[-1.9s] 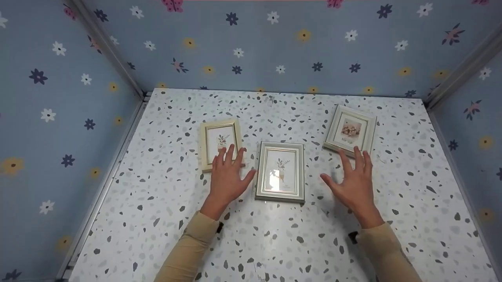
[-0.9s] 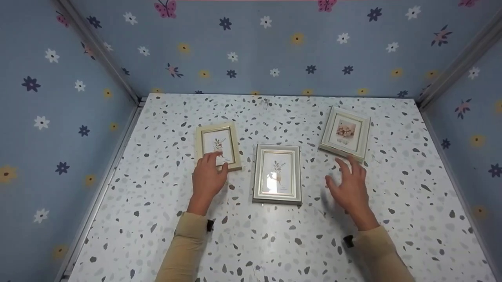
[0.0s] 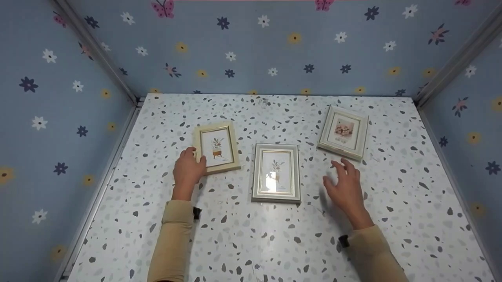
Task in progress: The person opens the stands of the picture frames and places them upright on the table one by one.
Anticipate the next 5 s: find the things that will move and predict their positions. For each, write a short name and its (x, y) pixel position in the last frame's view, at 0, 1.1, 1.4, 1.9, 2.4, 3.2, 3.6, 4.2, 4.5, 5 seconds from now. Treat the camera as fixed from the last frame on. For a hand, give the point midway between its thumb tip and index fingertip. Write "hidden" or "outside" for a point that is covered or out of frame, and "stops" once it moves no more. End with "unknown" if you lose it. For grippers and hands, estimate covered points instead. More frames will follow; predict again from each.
right hand: (323, 166) (319, 166) (320, 167) (317, 167) (312, 168) stops

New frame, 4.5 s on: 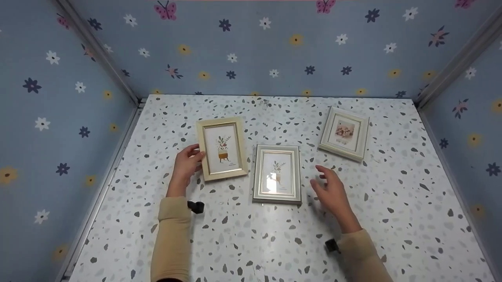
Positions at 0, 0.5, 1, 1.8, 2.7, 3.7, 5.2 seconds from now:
cream wooden picture frame: (222, 148) (222, 149) (222, 149) (222, 150) (230, 152) (242, 158) (255, 168)
left hand: (197, 145) (197, 145) (196, 145) (196, 145) (204, 144) (217, 145) (234, 151)
right hand: (308, 169) (309, 169) (310, 169) (304, 168) (294, 169) (291, 170) (278, 169)

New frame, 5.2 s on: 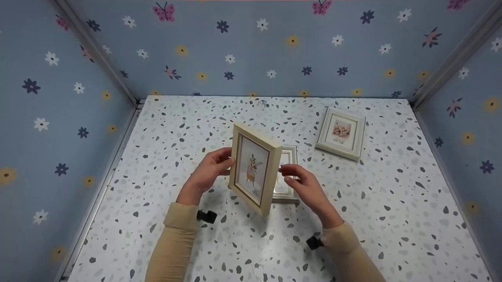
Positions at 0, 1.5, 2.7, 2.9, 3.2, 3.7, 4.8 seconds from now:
cream wooden picture frame: (253, 168) (260, 172) (250, 179) (248, 179) (253, 178) stops
left hand: (232, 151) (241, 154) (242, 157) (241, 157) (243, 157) (243, 158) (240, 160)
right hand: (276, 168) (259, 176) (250, 182) (249, 181) (250, 179) (251, 181) (257, 178)

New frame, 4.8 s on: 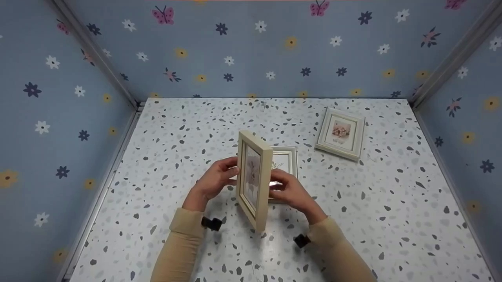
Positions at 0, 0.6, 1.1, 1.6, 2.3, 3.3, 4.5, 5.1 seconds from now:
cream wooden picture frame: (253, 179) (249, 181) (254, 178) (254, 178) (253, 178) (236, 165) (232, 158) (228, 154)
left hand: (239, 161) (236, 164) (236, 162) (235, 163) (232, 163) (214, 156) (206, 154) (203, 150)
right hand: (256, 179) (259, 182) (260, 179) (258, 176) (261, 176) (271, 178) (256, 159) (248, 147)

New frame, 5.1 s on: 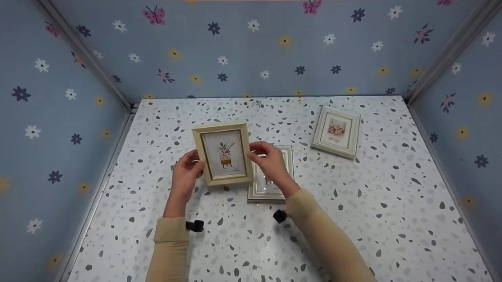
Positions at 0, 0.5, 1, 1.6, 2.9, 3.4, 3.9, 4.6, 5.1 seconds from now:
cream wooden picture frame: (224, 154) (220, 151) (215, 146) stops
left hand: (198, 151) (195, 149) (191, 145) (189, 144) (192, 156) (204, 159) (228, 165) (240, 165) (241, 164)
right hand: (243, 147) (238, 142) (233, 136) (231, 138) (259, 147) (278, 151) (291, 156) (288, 167) (288, 167)

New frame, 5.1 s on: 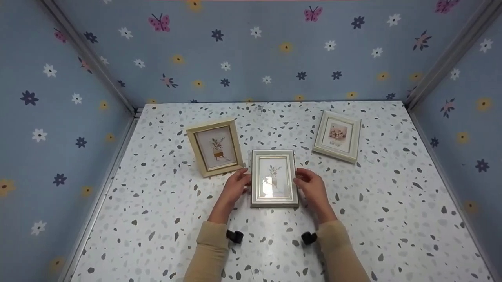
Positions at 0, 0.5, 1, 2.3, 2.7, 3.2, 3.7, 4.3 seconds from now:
silver picture frame with plant print: (274, 178) (276, 177) (276, 177) (275, 173) (275, 171) (271, 168) stops
right hand: (289, 170) (291, 169) (292, 171) (293, 170) (292, 166) (292, 161) (293, 160) (289, 163)

